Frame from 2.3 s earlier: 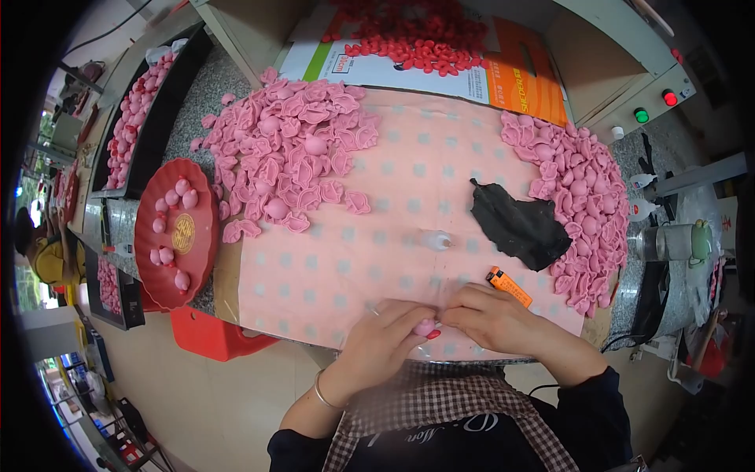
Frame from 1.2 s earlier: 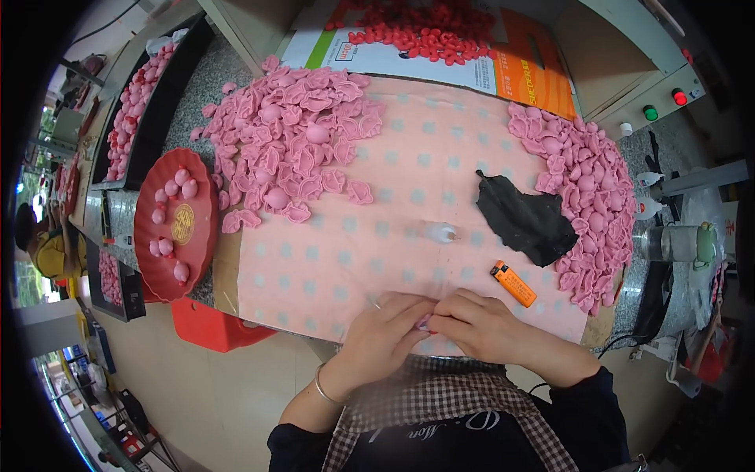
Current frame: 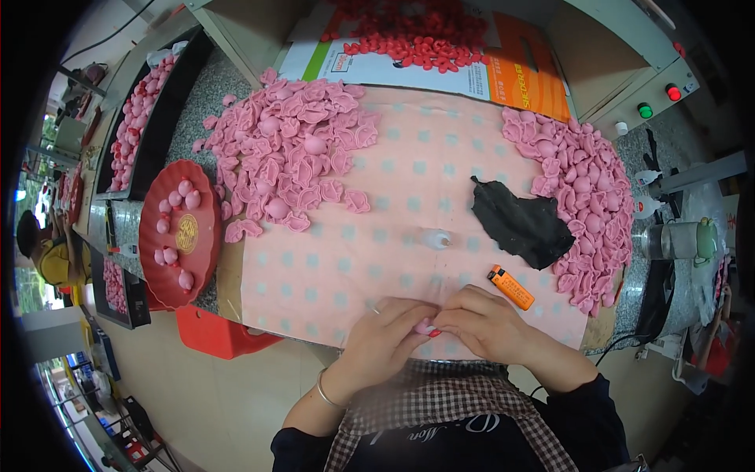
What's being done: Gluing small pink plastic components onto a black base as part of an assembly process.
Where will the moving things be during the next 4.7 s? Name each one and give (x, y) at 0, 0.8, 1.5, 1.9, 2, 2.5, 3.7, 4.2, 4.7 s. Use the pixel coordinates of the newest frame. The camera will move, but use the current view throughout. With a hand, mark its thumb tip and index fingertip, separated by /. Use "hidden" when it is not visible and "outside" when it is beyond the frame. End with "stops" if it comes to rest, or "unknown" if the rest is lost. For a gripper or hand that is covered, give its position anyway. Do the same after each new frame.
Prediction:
pink ball-shaped toy part with red bow: (426, 327) (408, 323) (428, 338) (435, 321) (434, 319) (433, 302) (444, 298) (441, 300) (439, 305)
small red triangular scraper blade: hidden (479, 318) (444, 334) (459, 316) (462, 313) hidden hidden hidden (455, 302)
left hand: (427, 334)/(431, 311) (398, 335)/(407, 299) (443, 358)/(442, 313) (438, 336)/(441, 301) (437, 333)/(441, 299) (433, 319)/(436, 285) (446, 313)/(449, 282) (442, 315)/(445, 285) (442, 319)/(446, 287)
right hand: (454, 330)/(443, 322) (479, 329)/(475, 315) (454, 337)/(451, 327) (464, 325)/(461, 316) (464, 322)/(462, 310) (456, 311)/(452, 300) (462, 302)/(458, 294) (463, 309)/(457, 298) (465, 312)/(460, 300)

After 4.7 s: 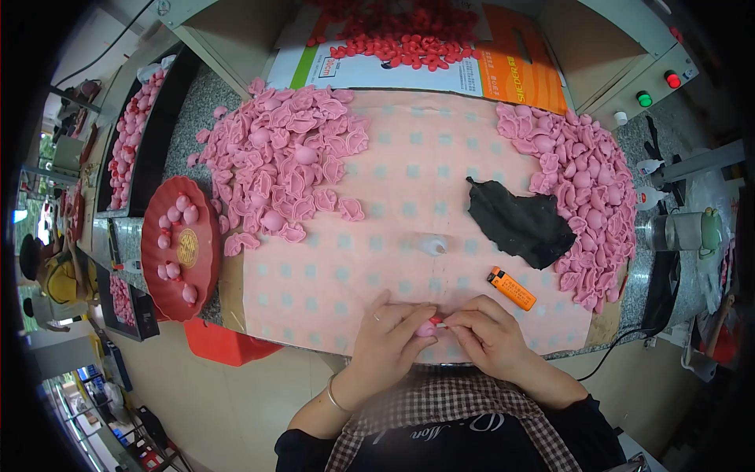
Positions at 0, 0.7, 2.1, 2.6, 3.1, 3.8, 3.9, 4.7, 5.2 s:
pink ball-shaped toy part with red bow: (428, 327) (388, 381) (335, 383) (358, 391) (379, 365) (361, 344) stops
small red triangular scraper blade: (444, 324) (433, 378) (372, 404) (392, 391) (402, 364) hidden hidden (368, 339) hidden
left hand: (432, 340)/(434, 310) (390, 400)/(391, 368) (352, 409)/(340, 362) (366, 407)/(357, 377) (384, 379)/(385, 349) (363, 357)/(364, 333) (360, 356)/(361, 332) (355, 352)/(358, 326) (362, 352)/(363, 328)
right hand: (454, 334)/(447, 323) (456, 379)/(452, 362) (384, 410)/(377, 398) (408, 397)/(399, 383) (414, 371)/(402, 358) (388, 368)/(366, 350) (393, 365)/(373, 350) (380, 352)/(369, 338) (378, 352)/(366, 342)

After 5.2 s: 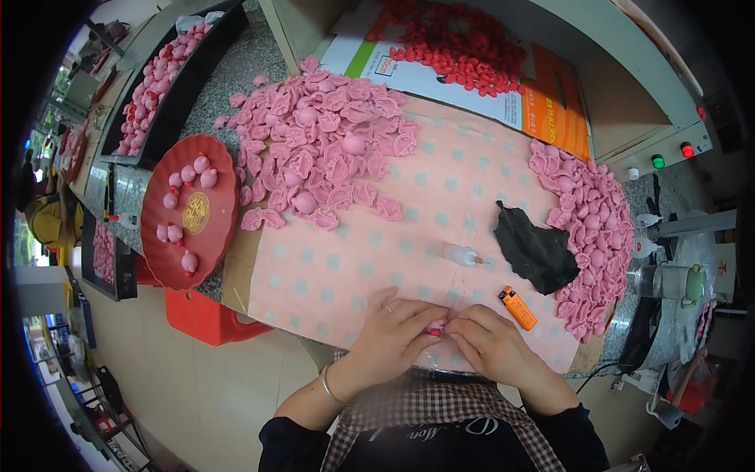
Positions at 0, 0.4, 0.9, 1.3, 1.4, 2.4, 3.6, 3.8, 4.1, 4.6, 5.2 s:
pink ball-shaped toy part with red bow: (435, 327) (442, 327) (446, 324) (447, 327) (447, 329) (468, 355) (448, 317) (458, 326) (467, 329) (473, 321) (465, 322)
small red triangular scraper blade: hidden hidden hidden hidden hidden (500, 344) hidden hidden (485, 322) (483, 331) (480, 320)
left hand: (435, 340)/(443, 315) (441, 337)/(450, 313) (445, 336)/(452, 310) (448, 339)/(457, 315) (449, 341)/(458, 316) (466, 369)/(476, 344) (448, 331)/(456, 305) (455, 338)/(464, 312) (467, 342)/(474, 315) (469, 335)/(476, 308) (463, 334)/(473, 307)
right hand: (455, 340)/(450, 328) (459, 337)/(454, 327) (467, 338)/(462, 328) (465, 338)/(461, 328) (466, 341)/(460, 330) (506, 354)/(510, 345) (463, 328)/(461, 317) (473, 337)/(471, 326) (491, 334)/(492, 323) (492, 333)/(491, 327) (488, 328)/(488, 321)

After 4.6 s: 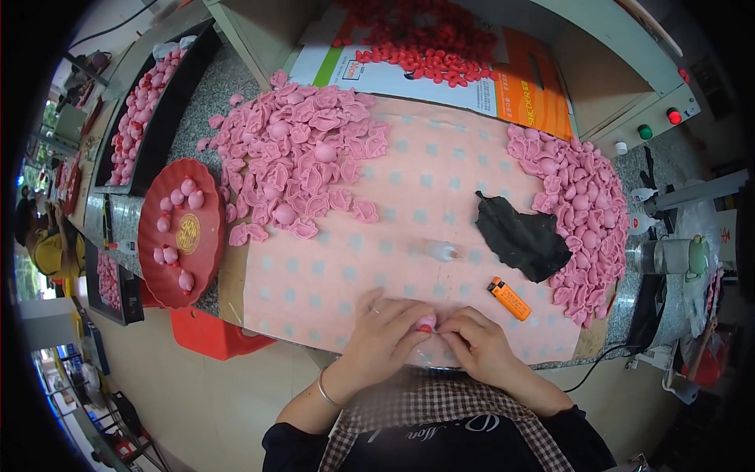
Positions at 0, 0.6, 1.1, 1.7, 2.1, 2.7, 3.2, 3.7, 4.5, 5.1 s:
pink ball-shaped toy part with red bow: (426, 323) (418, 325) (422, 323) (426, 322) (431, 319) (431, 317) (428, 316) (427, 318) (432, 318) (444, 320)
small red triangular scraper blade: (438, 333) (433, 322) hidden hidden hidden (442, 324) (441, 322) (444, 316) (446, 310) (449, 330)
left hand: (424, 336)/(427, 310) (418, 336)/(424, 310) (421, 333)/(429, 307) (423, 333)/(429, 308) (429, 329)/(437, 304) (428, 330)/(434, 305) (425, 326)/(433, 301) (425, 330)/(433, 304) (429, 330)/(438, 305) (442, 332)/(449, 307)
right hand: (448, 334)/(444, 328) (443, 330)/(441, 323) (440, 327)/(437, 318) (445, 328)/(442, 322) (447, 320)/(444, 316) (454, 325)/(451, 320) (453, 326)/(450, 319) (457, 326)/(454, 318) (459, 325)/(454, 316) (464, 327)/(461, 320)

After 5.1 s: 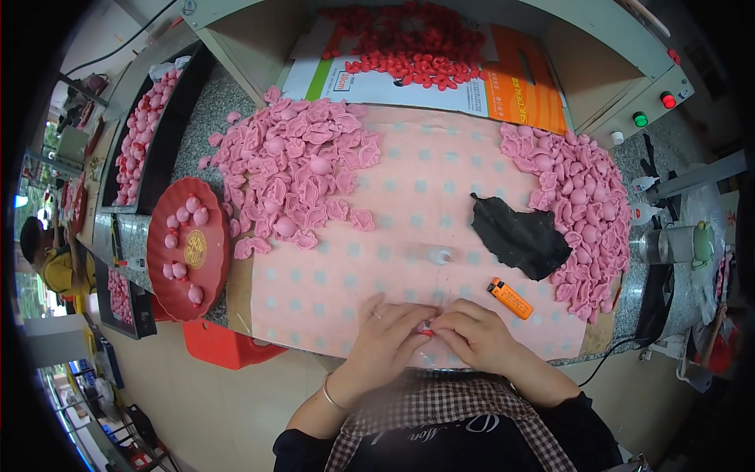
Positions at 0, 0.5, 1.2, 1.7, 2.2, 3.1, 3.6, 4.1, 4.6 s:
pink ball-shaped toy part with red bow: (425, 328) (393, 349) (372, 355) (384, 363) (373, 357) (305, 346) (307, 339) (181, 245) (181, 245)
small red triangular scraper blade: (436, 328) (436, 335) (446, 337) hidden hidden (435, 346) (441, 346) (439, 344) (436, 341)
left hand: (423, 339)/(429, 316) (389, 362)/(394, 334) (370, 371)/(372, 337) (386, 378)/(386, 343) (367, 375)/(373, 338) (281, 348)/(308, 329) (275, 343)/(302, 320) (213, 345)/(217, 308) (372, 409)/(374, 394)
right hand: (444, 334)/(440, 328) (447, 355)/(440, 350) (444, 360)/(441, 350) (403, 362)/(401, 353) (400, 361)/(392, 347) (396, 380)/(387, 374) (406, 371)/(395, 366) (397, 369)/(406, 363) (380, 387)/(397, 381)

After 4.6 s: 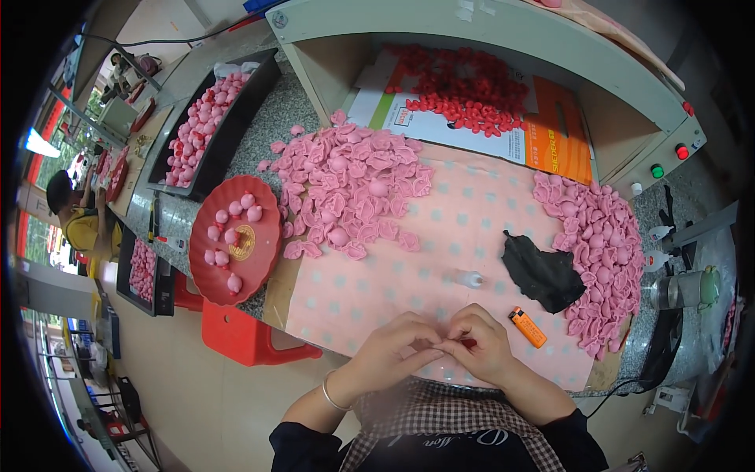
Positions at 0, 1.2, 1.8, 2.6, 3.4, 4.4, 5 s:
small white glue bottle: (471, 278) (496, 272) (494, 284) (530, 300) (494, 395) (463, 423) (470, 438)
left hand: (436, 355)/(440, 341) (510, 274)/(516, 250) (528, 296)/(530, 270) (567, 320)/(574, 288) outside/(492, 441) outside outside
right hand: (440, 343)/(456, 335) (519, 285)/(521, 271) (539, 297)/(543, 276) (583, 309)/(590, 292) outside/(523, 467) outside outside

